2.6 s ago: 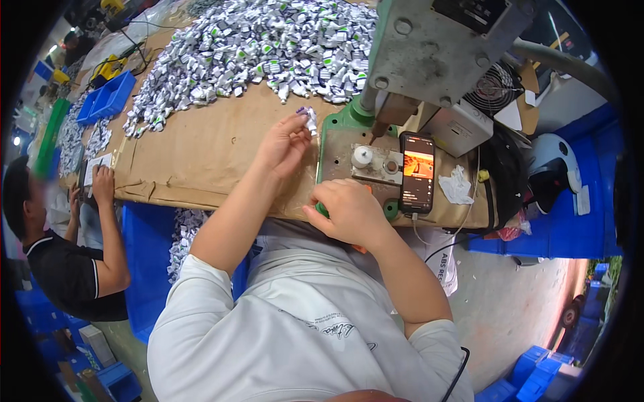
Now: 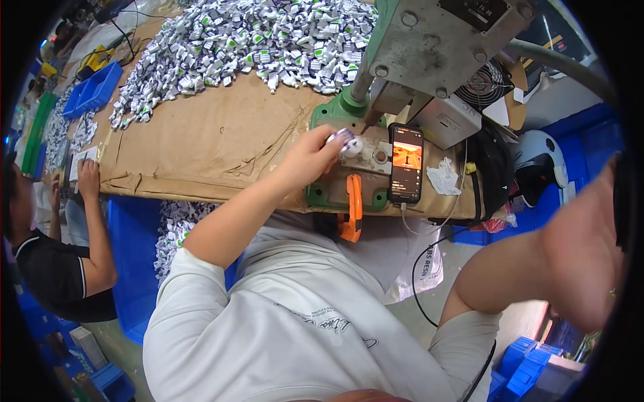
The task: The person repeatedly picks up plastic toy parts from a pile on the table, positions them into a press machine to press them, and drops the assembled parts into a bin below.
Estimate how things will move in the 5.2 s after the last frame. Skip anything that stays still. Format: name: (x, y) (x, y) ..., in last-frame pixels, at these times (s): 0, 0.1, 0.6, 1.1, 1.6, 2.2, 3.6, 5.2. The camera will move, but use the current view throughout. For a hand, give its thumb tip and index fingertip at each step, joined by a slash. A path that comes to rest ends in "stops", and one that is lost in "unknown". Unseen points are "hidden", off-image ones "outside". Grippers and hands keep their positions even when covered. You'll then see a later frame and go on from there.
white and purple toy part: (342, 139) (326, 153) hidden hidden hidden hidden hidden hidden
white and purple toy part: hidden hidden hidden hidden (271, 106) (279, 105) (357, 138) (339, 159)
left hand: (350, 147)/(343, 143) (327, 161)/(325, 158) (229, 194)/(223, 190) (283, 111)/(273, 91) (280, 114)/(274, 104) (285, 108)/(283, 108) (358, 140)/(350, 139) (329, 171)/(328, 160)

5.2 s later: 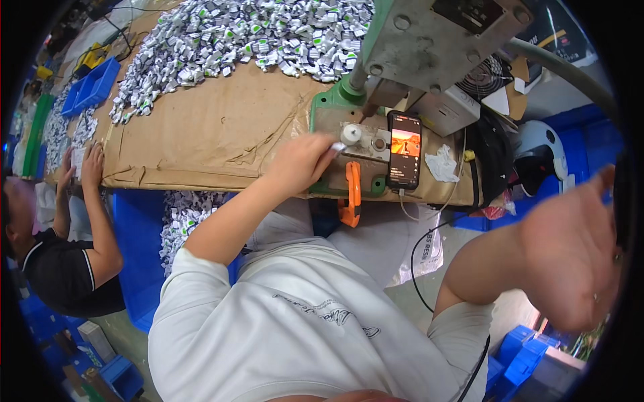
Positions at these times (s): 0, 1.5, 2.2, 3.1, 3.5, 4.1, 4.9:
metal press lever with red knob: (574, 75) (574, 75) (574, 75) (567, 164) (580, 123) (582, 115) (585, 106)
white and purple toy part: hidden (277, 87) (353, 124) (355, 130) (355, 129) hidden hidden
left hand: (329, 158)/(328, 148) (282, 97)/(276, 88) (355, 127)/(346, 128) (357, 137)/(350, 128) (360, 138)/(348, 127) (216, 202)/(207, 205) (265, 69)/(273, 56)

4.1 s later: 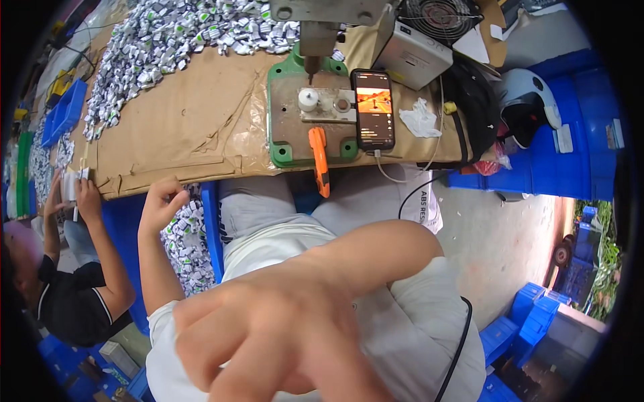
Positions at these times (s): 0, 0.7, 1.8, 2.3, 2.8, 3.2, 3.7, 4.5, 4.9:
white and purple toy part: hidden hidden hidden hidden hidden hidden hidden (233, 71) (204, 120)
left hand: (188, 195)/(181, 200) (222, 54)/(228, 40) (315, 92)/(306, 95) (315, 97)/(306, 95) (318, 98)/(307, 95) (319, 101)/(308, 93) (190, 157)/(189, 168) (233, 66)/(228, 64) (201, 111)/(207, 109)
right hand: outside (321, 348)/(313, 371) unknown

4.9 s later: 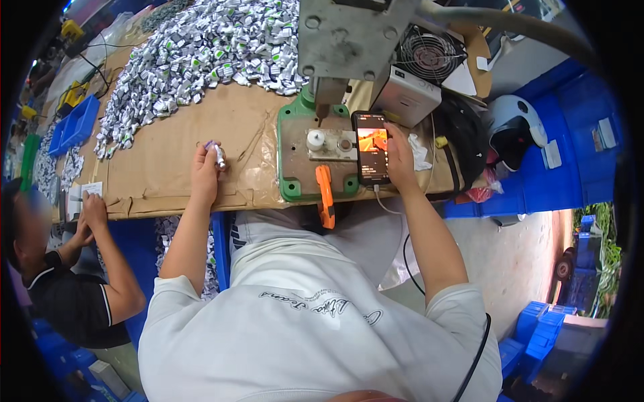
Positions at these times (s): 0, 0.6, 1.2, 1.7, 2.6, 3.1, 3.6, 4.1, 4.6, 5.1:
metal press lever with red knob: (528, 25) (528, 25) (528, 25) (528, 25) (528, 25) hidden hidden hidden (505, 15) hidden
white and purple toy part: (216, 154) (218, 144) (225, 146) (310, 131) (322, 131) (322, 132) (320, 134) hidden hidden hidden
left hand: (214, 145)/(220, 143) (219, 139)/(223, 139) (227, 145)/(228, 144) (314, 131)/(310, 133) (323, 135)/(313, 136) (323, 138)/(313, 136) (318, 143)/(311, 138) (198, 215)/(196, 216) (268, 82)/(257, 65) (258, 98)/(252, 83)
right hand: (390, 140)/(388, 124) (392, 138)/(383, 136) (406, 139)/(393, 131) (404, 143)/(393, 133) (541, 132)/(550, 104) unknown

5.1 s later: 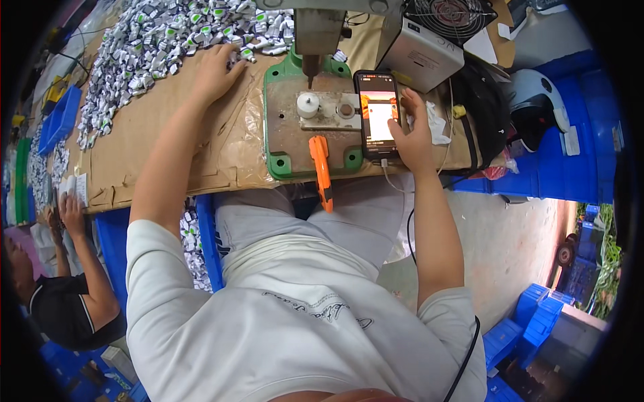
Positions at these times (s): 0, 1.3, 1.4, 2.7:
white and purple toy part: (234, 58) (215, 167) (214, 168) (216, 102)
left hand: (243, 61)/(235, 45) (224, 169)/(219, 156) (223, 169)/(218, 158) (223, 98)/(222, 91)
right hand: (394, 122)/(406, 92) (395, 122)/(399, 99) (395, 122)/(399, 100) (395, 119)/(393, 100)

